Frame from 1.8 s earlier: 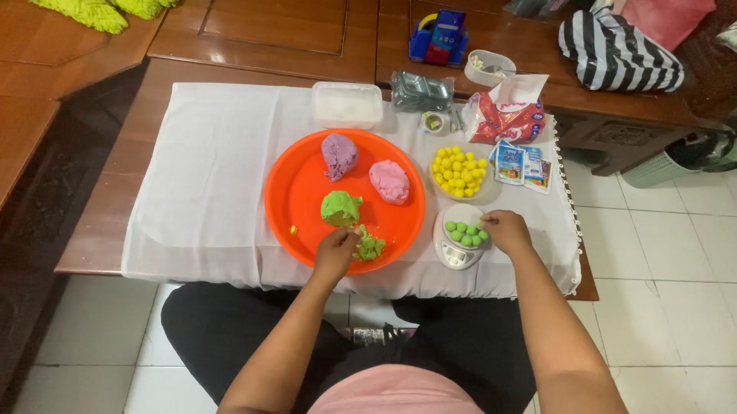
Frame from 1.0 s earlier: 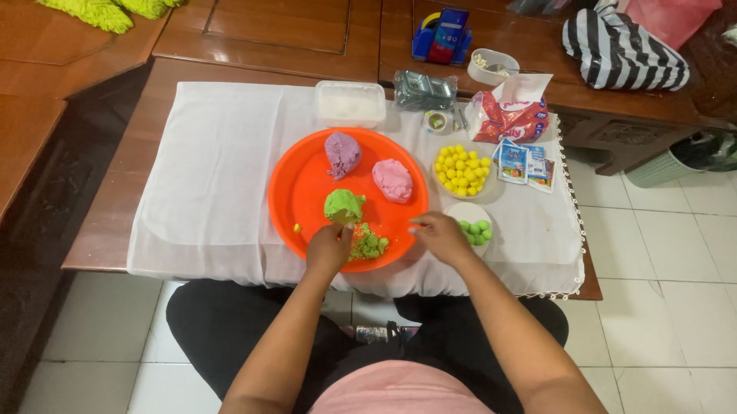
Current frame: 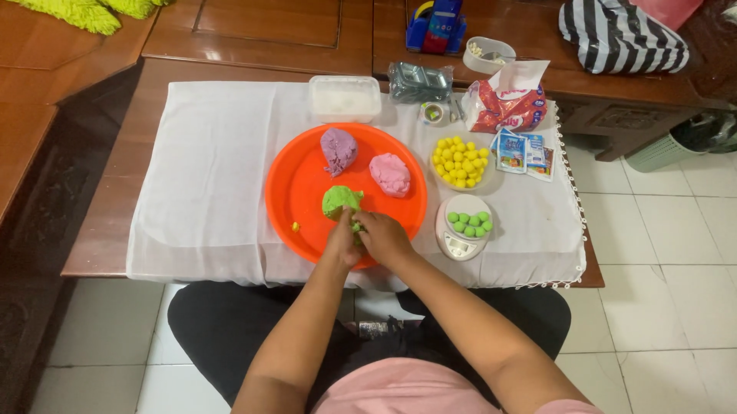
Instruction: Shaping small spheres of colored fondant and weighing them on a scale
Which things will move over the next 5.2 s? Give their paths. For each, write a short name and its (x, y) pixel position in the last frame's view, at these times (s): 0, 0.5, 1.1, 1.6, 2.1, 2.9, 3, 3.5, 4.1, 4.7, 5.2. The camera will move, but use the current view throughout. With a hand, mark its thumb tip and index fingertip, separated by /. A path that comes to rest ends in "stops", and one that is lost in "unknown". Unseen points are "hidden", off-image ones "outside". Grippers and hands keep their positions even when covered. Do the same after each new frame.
left hand: (345, 201)/(359, 215) (347, 202)/(354, 224) (349, 206)/(353, 224) (349, 203)/(363, 231) (361, 205)/(364, 216) (361, 223)/(360, 218) (362, 225)/(363, 224) (357, 215)/(363, 223) (360, 219)/(360, 214) (348, 207)/(360, 217) (355, 221)/(361, 228)
right hand: (361, 234)/(354, 218) (374, 222)/(372, 216) (370, 224)/(372, 223) (368, 219)/(366, 213) (368, 230)/(362, 224) (371, 219)/(382, 232) (372, 221)/(378, 217) (373, 223)/(373, 223) stops

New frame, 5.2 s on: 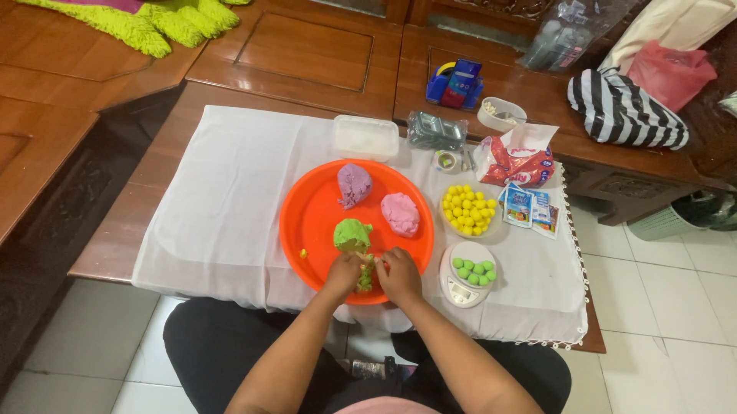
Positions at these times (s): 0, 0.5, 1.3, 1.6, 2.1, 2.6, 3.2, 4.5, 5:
left hand: (362, 257)/(367, 264) (356, 246)/(362, 250) (355, 252)/(363, 253) (363, 254)/(366, 247) (350, 236)/(368, 249) (360, 238)/(368, 253) (345, 240)/(355, 263) (346, 240)/(356, 260) (360, 248)/(362, 235)
right hand: (377, 258)/(382, 266) (381, 259)/(381, 265) (379, 259)/(383, 266) (379, 259)/(383, 265) (380, 260)/(380, 252) (367, 273)/(364, 256) (378, 269)/(377, 267) (374, 263)/(380, 272) (377, 269)/(378, 272)

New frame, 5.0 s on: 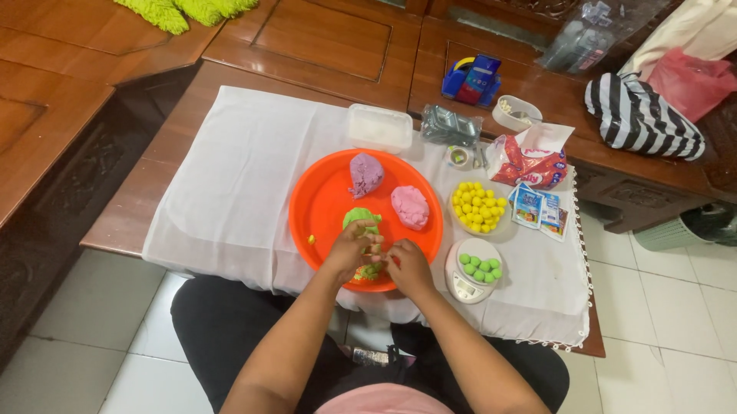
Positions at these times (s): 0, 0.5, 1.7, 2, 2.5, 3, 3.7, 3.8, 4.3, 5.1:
left hand: (372, 236)/(374, 224) (362, 221)/(372, 229) (360, 224)/(371, 248) (316, 220)/(327, 243) (309, 218)/(320, 245) (315, 220)/(327, 247) (357, 244)/(359, 228) (361, 232)/(360, 237) (357, 219)/(367, 237) (362, 221)/(374, 235)
right hand: (387, 258)/(388, 261) (386, 254)/(388, 253) (388, 248)/(385, 245) (381, 261)/(378, 259) (362, 278)/(362, 278) (346, 266)/(345, 269) (377, 259)/(385, 263) (374, 261)/(383, 263) (381, 266)/(386, 269) (391, 254)/(393, 253)

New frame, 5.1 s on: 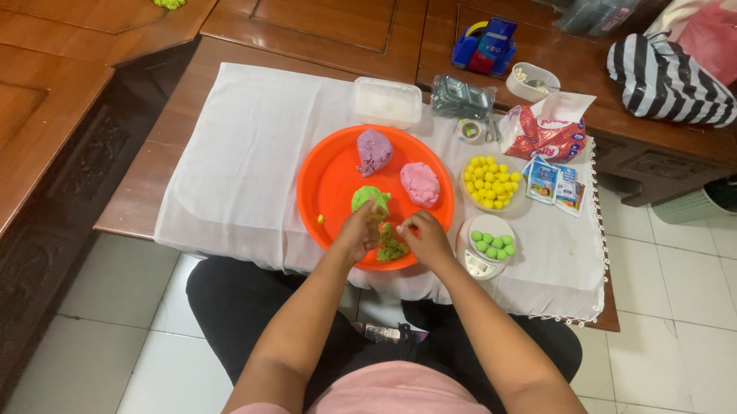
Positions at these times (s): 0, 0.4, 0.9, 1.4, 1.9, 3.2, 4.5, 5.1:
small green fondant ball: (377, 219) (378, 221) (388, 226) (389, 226) hidden (390, 212) (393, 207) (398, 205)
left hand: (371, 197)/(384, 212) (377, 198)/(387, 217) (388, 207)/(389, 223) (386, 210)/(390, 220) (363, 195)/(384, 213) (394, 210)/(396, 215) (395, 205)/(396, 214) (393, 198)/(399, 214)
right hand: (402, 230)/(404, 229) (401, 219)/(403, 214) (391, 235)/(391, 224) (397, 229)/(394, 229) (400, 233)/(401, 233) (394, 218)/(393, 207) (394, 215)/(396, 204) (399, 210)/(401, 196)

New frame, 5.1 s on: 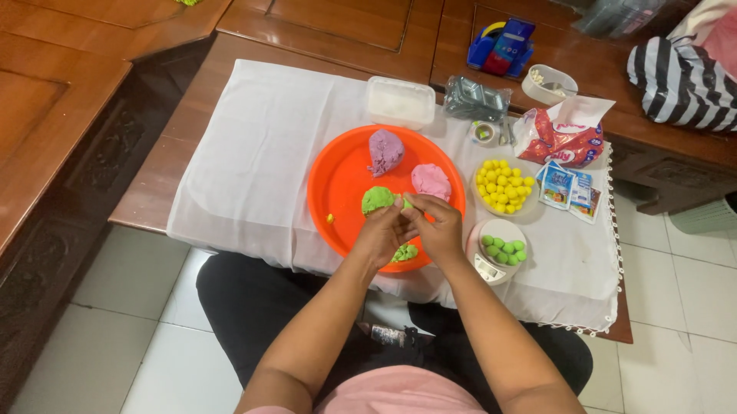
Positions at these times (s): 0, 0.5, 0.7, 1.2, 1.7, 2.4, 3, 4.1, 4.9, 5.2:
small green fondant ball: (407, 204) (411, 205) (409, 207) (414, 207) (412, 207) (502, 214) (493, 226) stops
left hand: (402, 197)/(407, 212) (406, 199)/(407, 209) (403, 194)/(407, 208) (405, 200)/(405, 208) (404, 200)/(404, 210) (401, 208)/(401, 215) (384, 211)/(385, 218) (395, 207)/(385, 224) (378, 208)/(387, 228) (386, 206)/(394, 217)
right hand: (408, 209)/(410, 194) (406, 215)/(410, 197) (404, 212)/(409, 197) (401, 215)/(411, 194) (403, 215)/(413, 195) (494, 221)/(500, 211) (494, 224)/(496, 219) (417, 245)/(409, 240) (413, 227)/(405, 210) (417, 218)/(416, 220)

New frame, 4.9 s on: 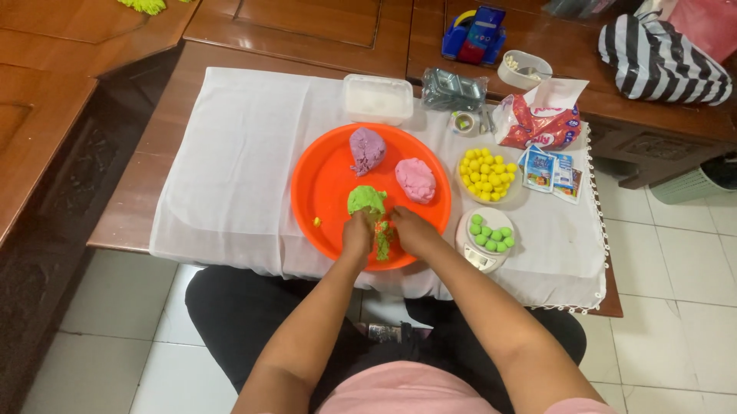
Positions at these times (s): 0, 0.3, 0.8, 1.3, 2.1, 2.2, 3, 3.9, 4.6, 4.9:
left hand: (362, 210)/(373, 229) (370, 207)/(379, 217) (377, 211)/(385, 221) (380, 216)/(385, 215) (377, 211)/(386, 224) (379, 216)/(386, 216) (384, 224)/(386, 211) (378, 204)/(387, 224) (362, 211)/(370, 234) (364, 213)/(372, 237)
right hand: (399, 226)/(390, 210) (401, 217)/(401, 218) (404, 229)/(396, 226) (402, 229)/(395, 230) (395, 221)/(397, 223) (393, 223)/(396, 222) (395, 231)/(396, 226) (390, 235)/(388, 219) (394, 243)/(391, 242) (396, 222)/(394, 211)

